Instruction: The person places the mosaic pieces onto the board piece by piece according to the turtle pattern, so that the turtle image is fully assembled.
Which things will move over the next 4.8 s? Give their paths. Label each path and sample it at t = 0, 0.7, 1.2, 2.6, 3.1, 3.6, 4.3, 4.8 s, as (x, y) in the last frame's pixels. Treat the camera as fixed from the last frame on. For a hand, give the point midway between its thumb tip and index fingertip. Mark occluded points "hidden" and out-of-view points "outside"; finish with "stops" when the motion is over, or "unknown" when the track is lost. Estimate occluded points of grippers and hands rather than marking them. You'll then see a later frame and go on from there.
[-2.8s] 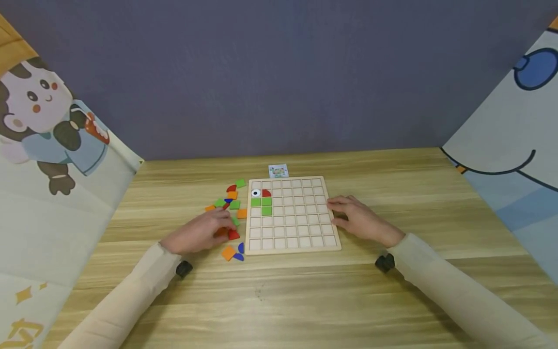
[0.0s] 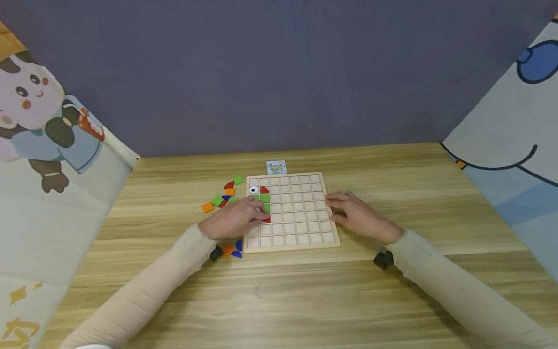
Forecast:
red quarter-circle tile: (229, 184) (229, 184) (229, 184) (229, 184) (223, 186) (219, 188) (237, 183) (270, 194)
left hand: (267, 223) (260, 227) (248, 217) (228, 196) (227, 190) (222, 194) (243, 189) (276, 197)

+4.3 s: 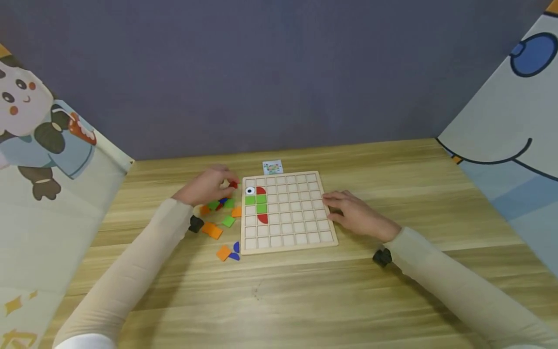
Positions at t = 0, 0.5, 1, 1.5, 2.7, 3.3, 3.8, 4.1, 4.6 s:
red quarter-circle tile: (233, 184) (267, 194) (274, 197) stops
left hand: (239, 190) (273, 198) (278, 201) (279, 200) (233, 219) (237, 220) (238, 220) (239, 219) (238, 213)

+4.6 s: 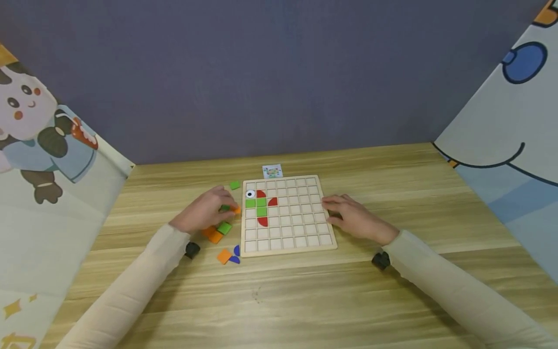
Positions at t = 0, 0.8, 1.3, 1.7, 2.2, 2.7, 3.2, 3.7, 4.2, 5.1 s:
orange square tile: (236, 210) (271, 207) stops
orange square tile: (208, 232) (208, 232) (208, 232) (208, 232) (208, 232) (208, 232) (208, 232) (208, 232) (209, 233) (230, 218)
left hand: (238, 216) (271, 214) (275, 216) (275, 216) (261, 211) (223, 217) (213, 223) (207, 240) (210, 239) (232, 227)

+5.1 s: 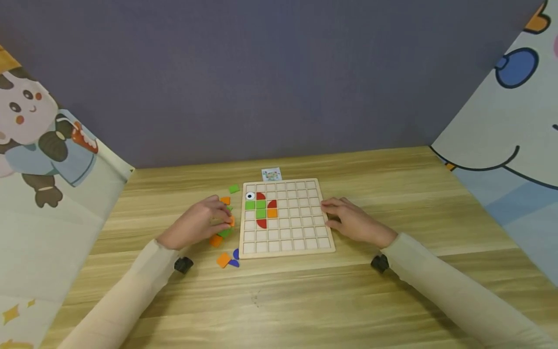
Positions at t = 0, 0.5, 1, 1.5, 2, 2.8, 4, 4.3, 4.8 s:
orange square tile: (230, 221) (272, 220) stops
green square tile: (214, 211) (214, 211) (214, 211) (214, 211) (213, 212) (213, 214) (240, 201) (251, 199) (274, 204)
left hand: (232, 229) (273, 226) (277, 228) (276, 227) (245, 212) (216, 217) (239, 207) (251, 205) (275, 209)

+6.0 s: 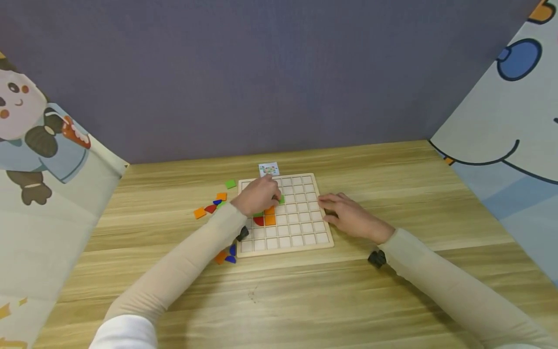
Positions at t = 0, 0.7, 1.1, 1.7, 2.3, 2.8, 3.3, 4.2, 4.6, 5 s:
orange square tile: hidden hidden hidden (199, 214) (199, 213) (216, 208) (251, 209) (281, 209) stops
left hand: (281, 204) (239, 203) (214, 211) (197, 220) (198, 219) (213, 214) (249, 217) (283, 214) (283, 214) (277, 215)

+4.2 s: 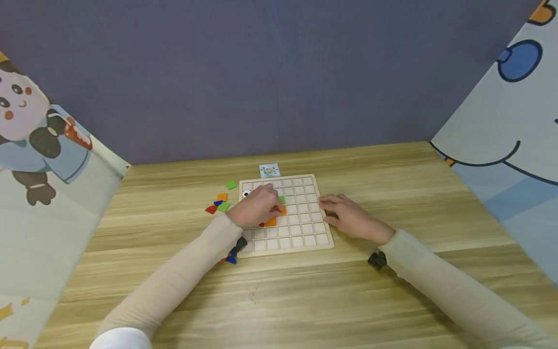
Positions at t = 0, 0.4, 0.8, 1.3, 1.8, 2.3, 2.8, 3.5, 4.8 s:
green square tile: (223, 207) (223, 207) (223, 207) (223, 207) (223, 207) (224, 207) (223, 217) (226, 218) (286, 219)
left hand: (284, 214) (284, 215) (278, 215) (243, 211) (220, 219) (220, 219) (221, 226) (226, 224) (287, 224)

